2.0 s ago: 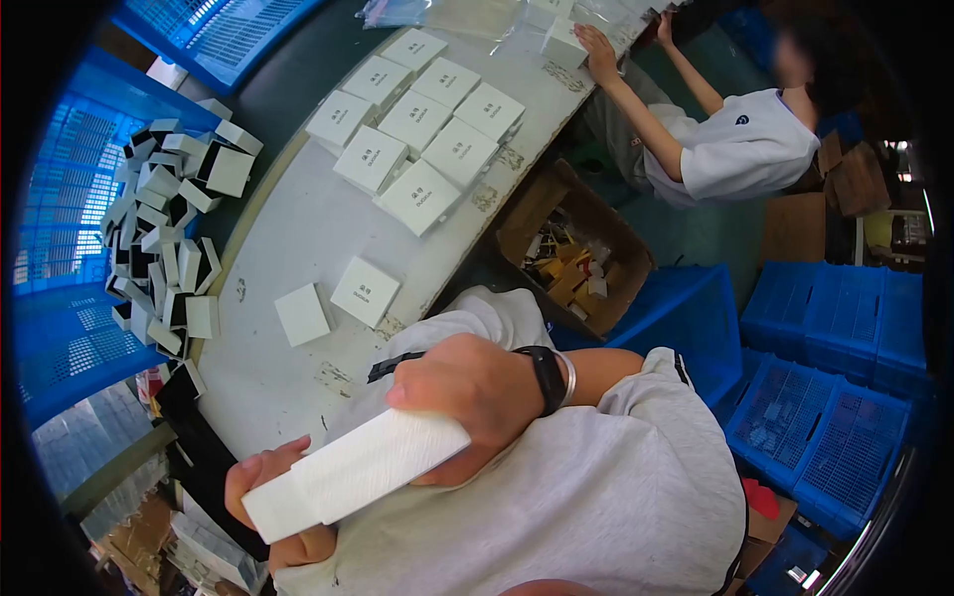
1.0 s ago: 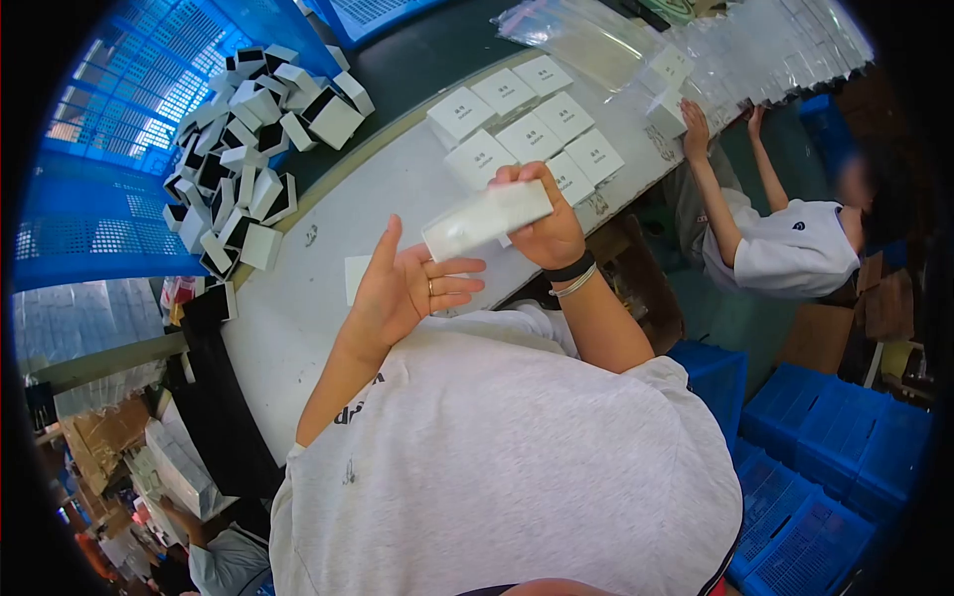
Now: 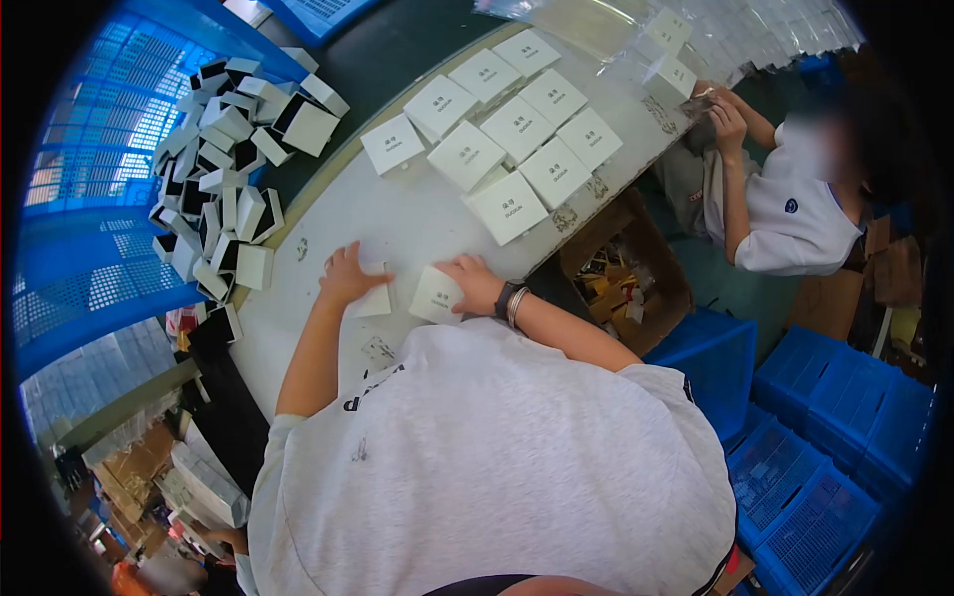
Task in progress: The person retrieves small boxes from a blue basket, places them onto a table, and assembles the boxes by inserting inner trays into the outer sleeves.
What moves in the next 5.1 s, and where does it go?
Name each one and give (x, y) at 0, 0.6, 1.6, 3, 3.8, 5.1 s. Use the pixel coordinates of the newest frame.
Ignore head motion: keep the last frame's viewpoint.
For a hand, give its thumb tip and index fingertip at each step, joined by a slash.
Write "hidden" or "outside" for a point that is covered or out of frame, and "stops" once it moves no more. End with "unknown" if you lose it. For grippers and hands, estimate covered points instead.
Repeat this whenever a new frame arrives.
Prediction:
white printed box sleeve: (438, 295) (431, 273) (421, 310) (436, 373) (478, 332) (489, 454)
white printed box sleeve: (371, 292) (378, 323) hidden hidden hidden hidden
white tray with black insert: hidden hidden hidden (378, 336) (374, 387) (377, 474)
left hand: (390, 283)/(353, 241) (378, 338)/(361, 313) (297, 269)/(280, 257) (374, 346)/(369, 317) (393, 405)/(299, 369) (396, 478)/(348, 441)
right hand: (455, 307)/(442, 258) (453, 280)/(453, 245) (431, 334)/(432, 288) (455, 380)/(414, 318) (500, 327)/(491, 269) (519, 490)/(501, 400)

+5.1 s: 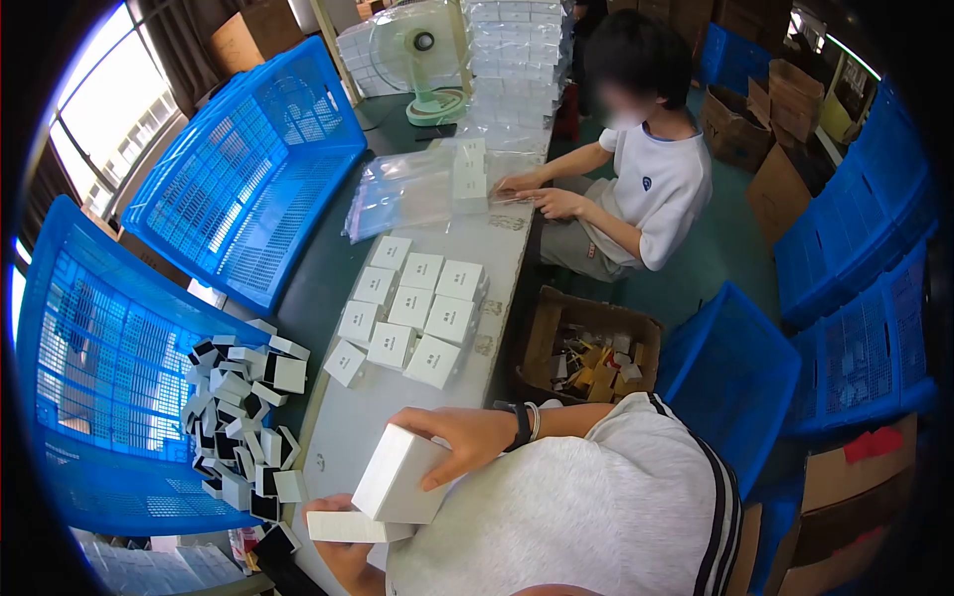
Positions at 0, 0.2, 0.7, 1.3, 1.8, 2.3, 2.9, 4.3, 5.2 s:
white printed box sleeve: (402, 475) (392, 472) (388, 466) (388, 455) (383, 449) (395, 438) (373, 441) (338, 354) (339, 357)
white tray with black insert: (355, 526) (345, 518) (339, 508) (341, 500) (339, 492) (346, 478) hidden hidden hidden
left hand: (366, 523)/(330, 506) (363, 529)/(314, 504) (355, 516)/(305, 495) (357, 508)/(310, 485) (355, 494)/(307, 481) (327, 474)/(305, 457) (345, 456)/(340, 436) (340, 365)/(326, 370) (380, 461)/(363, 447)
right hand: (428, 489)/(386, 433) (420, 487)/(383, 432) (416, 480)/(383, 429) (415, 470)/(384, 419) (404, 467)/(385, 415) (400, 442)/(391, 409) (381, 437)/(374, 417) (431, 393)/(425, 386) (349, 446)/(294, 418)

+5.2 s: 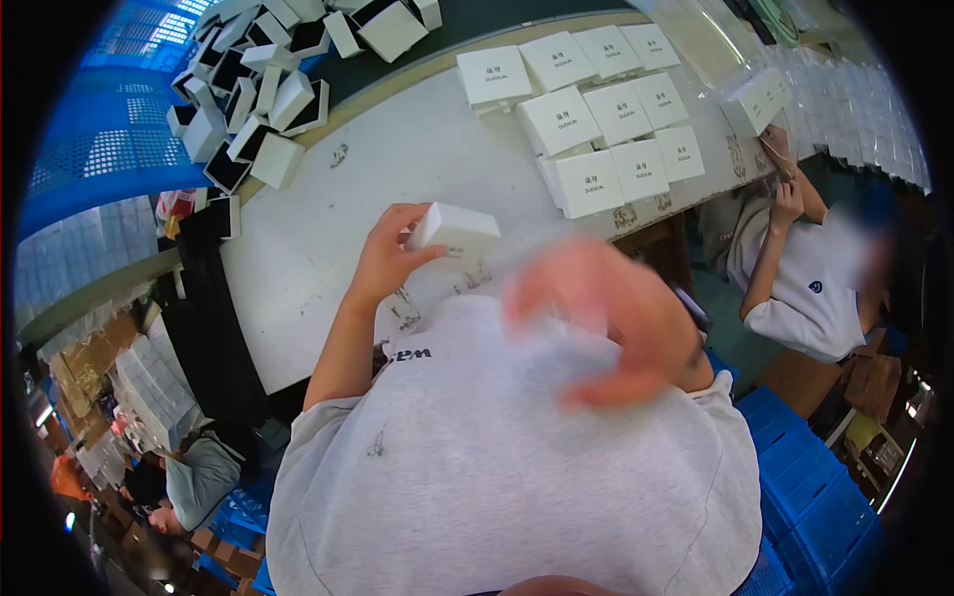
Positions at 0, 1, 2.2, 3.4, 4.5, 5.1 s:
white printed box sleeve: (455, 231) (506, 206) (548, 274) (586, 287) (574, 219) (509, 132)
white tray with black insert: (277, 161) (303, 159) (469, 319) (517, 319) hidden hidden
left hand: (441, 250)/(431, 212) (320, 174)/(289, 159) (461, 261)/(455, 299) (519, 317)/(501, 281) (591, 265)/(561, 179) (511, 142)/(486, 142)
right hand: (554, 391)/(533, 310) (525, 223)/(523, 189) (571, 307)/(568, 233) (601, 301)/(593, 254) (575, 248)/(596, 191) (645, 231)/(647, 213)

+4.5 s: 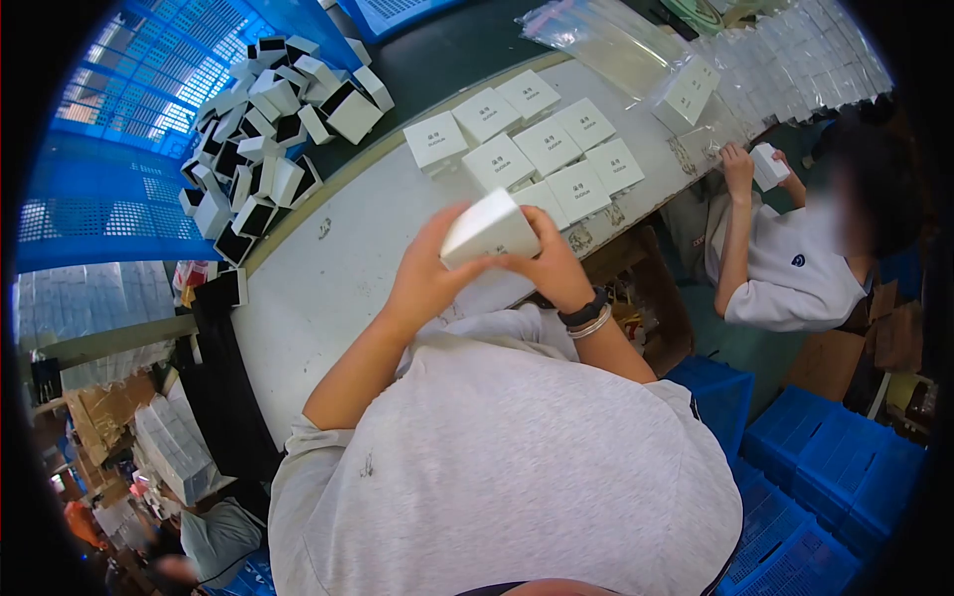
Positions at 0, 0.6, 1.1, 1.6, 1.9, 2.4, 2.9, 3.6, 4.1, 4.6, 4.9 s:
white printed box sleeve: (489, 231) (458, 186) stops
white tray with black insert: (232, 246) (232, 246) (232, 246) (228, 235) (306, 256) (434, 271) (437, 275) (439, 266) (446, 243) (444, 264) (444, 264)
white tray with black insert: hidden hidden hidden hidden hidden hidden hidden hidden (313, 143) (353, 267) (366, 249)
left hand: (489, 254)/(462, 198) (458, 193)/(442, 199) (342, 217)/(342, 221) (248, 238)/(236, 225) (310, 267)/(313, 266) (410, 283)/(404, 262) (432, 274)/(423, 252) (325, 183)/(314, 178) (312, 153)/(312, 159) (354, 283)/(360, 290) (372, 264)/(372, 276)
right hand: (501, 258)/(512, 208) (581, 237)/(582, 223) (561, 224)/(556, 216) (482, 232)/(483, 226) (432, 270)/(438, 255) (458, 286)/(460, 266) (454, 260)/(455, 258) (456, 259)/(458, 255) (463, 245)/(465, 234) (476, 317)/(482, 294) (539, 372)/(535, 364)

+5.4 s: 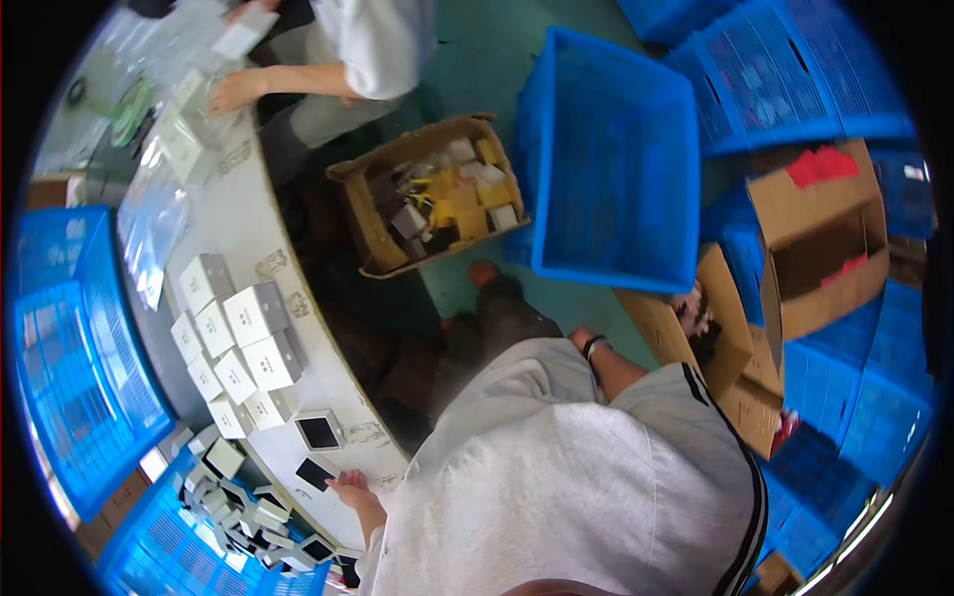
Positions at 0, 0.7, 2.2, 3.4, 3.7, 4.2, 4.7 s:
left hand: (325, 479)/(342, 470) (414, 434)/(419, 443) (366, 417)/(364, 418) (255, 413)/(258, 421) (259, 412)/(260, 425) (304, 473)/(304, 492) (303, 478)/(302, 482)
right hand: (567, 340)/(567, 341) (514, 280)/(516, 275) (284, 265)/(285, 267) (291, 354)/(297, 355) (235, 389)/(221, 384) (240, 402)/(212, 393) (312, 360)/(314, 354)

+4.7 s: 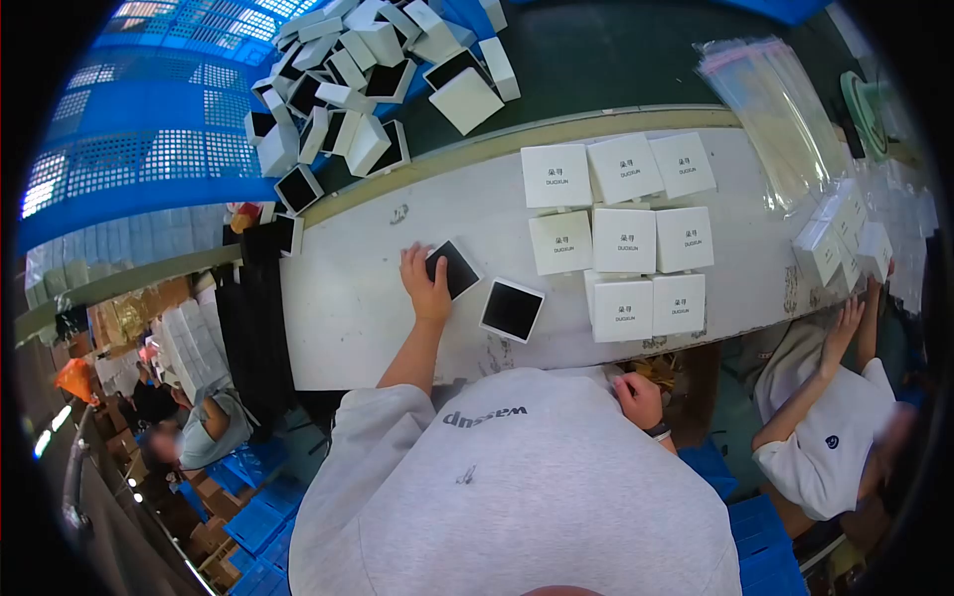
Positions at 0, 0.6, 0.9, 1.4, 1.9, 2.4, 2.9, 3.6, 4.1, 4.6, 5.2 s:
left hand: (444, 260)/(432, 249) (437, 262)/(432, 250) (437, 263)/(430, 252) (439, 263)/(431, 252) (439, 264)/(430, 253) (439, 266)/(432, 254) (438, 265)/(430, 253) (437, 260)/(430, 250) (438, 259)/(431, 248) (440, 259)/(431, 248) (434, 256)/(409, 244)
right hand: (617, 383)/(621, 383) (646, 413)/(645, 416) (644, 412)/(643, 416) (631, 406)/(634, 408) (628, 407)/(632, 407) (631, 408)/(634, 407) (632, 407)/(637, 404) (659, 431)/(656, 420) outside outside outside

